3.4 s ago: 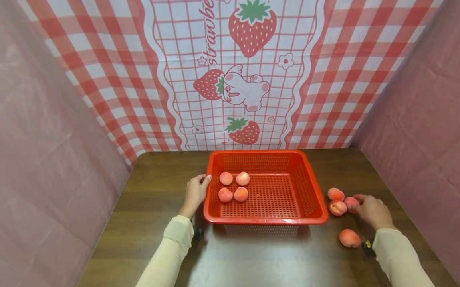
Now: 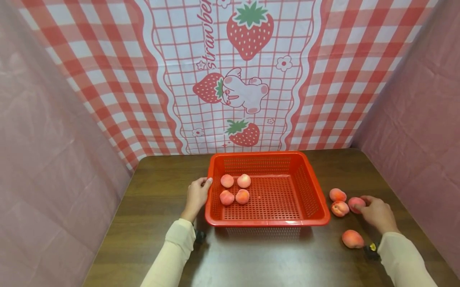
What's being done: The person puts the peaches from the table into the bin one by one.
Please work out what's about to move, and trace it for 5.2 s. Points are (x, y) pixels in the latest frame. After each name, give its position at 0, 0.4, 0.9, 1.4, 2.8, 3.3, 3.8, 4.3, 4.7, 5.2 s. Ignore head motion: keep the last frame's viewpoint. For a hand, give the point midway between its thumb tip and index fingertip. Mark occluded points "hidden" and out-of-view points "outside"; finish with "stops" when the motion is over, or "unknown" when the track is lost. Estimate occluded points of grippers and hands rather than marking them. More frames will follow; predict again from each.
pink peach: (357, 205) (357, 203) (358, 200) (356, 194) (345, 177) (334, 172) (328, 168) (319, 165) (312, 164) (310, 165)
right hand: (361, 200) (362, 198) (363, 195) (359, 190) (348, 173) (338, 168) (330, 163) (321, 162) (315, 161) (311, 162)

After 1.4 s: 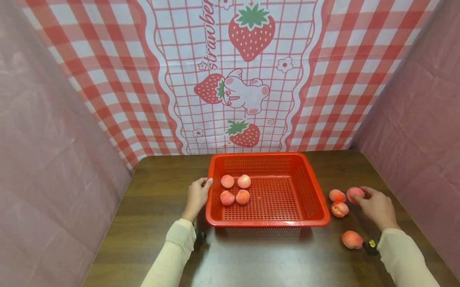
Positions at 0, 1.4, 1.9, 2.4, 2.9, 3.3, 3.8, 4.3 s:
pink peach: (356, 195) (345, 178) (334, 173) (328, 169) (319, 166) (313, 165) (310, 165) (304, 168)
right hand: (359, 191) (348, 174) (338, 169) (330, 164) (321, 162) (315, 162) (311, 163) (306, 165)

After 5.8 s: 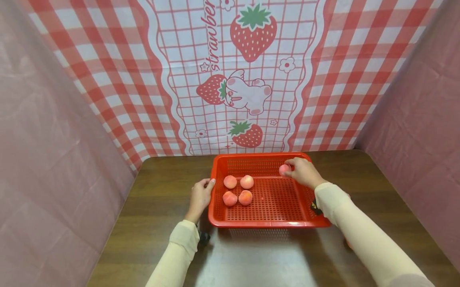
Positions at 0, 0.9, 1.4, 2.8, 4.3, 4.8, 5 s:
pink peach: (285, 171) (275, 175) (270, 178) stops
right hand: (287, 167) (277, 171) (272, 174) stops

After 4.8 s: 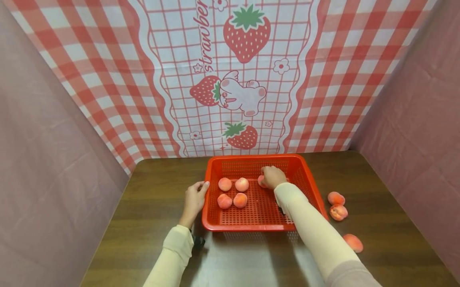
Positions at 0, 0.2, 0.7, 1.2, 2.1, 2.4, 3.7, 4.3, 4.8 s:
right hand: (266, 176) (266, 176) (264, 174) (262, 176) (266, 172) (269, 171) (279, 164) (286, 163) (291, 160)

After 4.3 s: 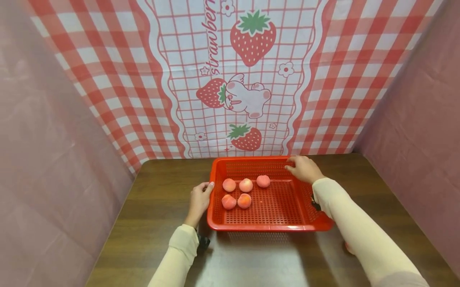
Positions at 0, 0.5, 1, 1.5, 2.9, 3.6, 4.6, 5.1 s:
right hand: (290, 164) (295, 161) (306, 162) (313, 163) (335, 184) (341, 192) (343, 197) (342, 199)

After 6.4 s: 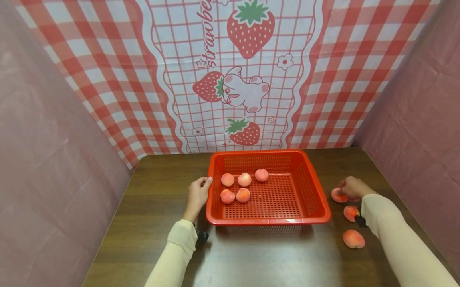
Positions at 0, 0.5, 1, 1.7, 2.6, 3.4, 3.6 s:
orange-pink peach: (339, 195) (340, 195) (340, 195) (341, 193) (341, 183) (342, 177) (341, 174)
right hand: (341, 192) (341, 193) (342, 192) (343, 189) (343, 180) (343, 171) (342, 169)

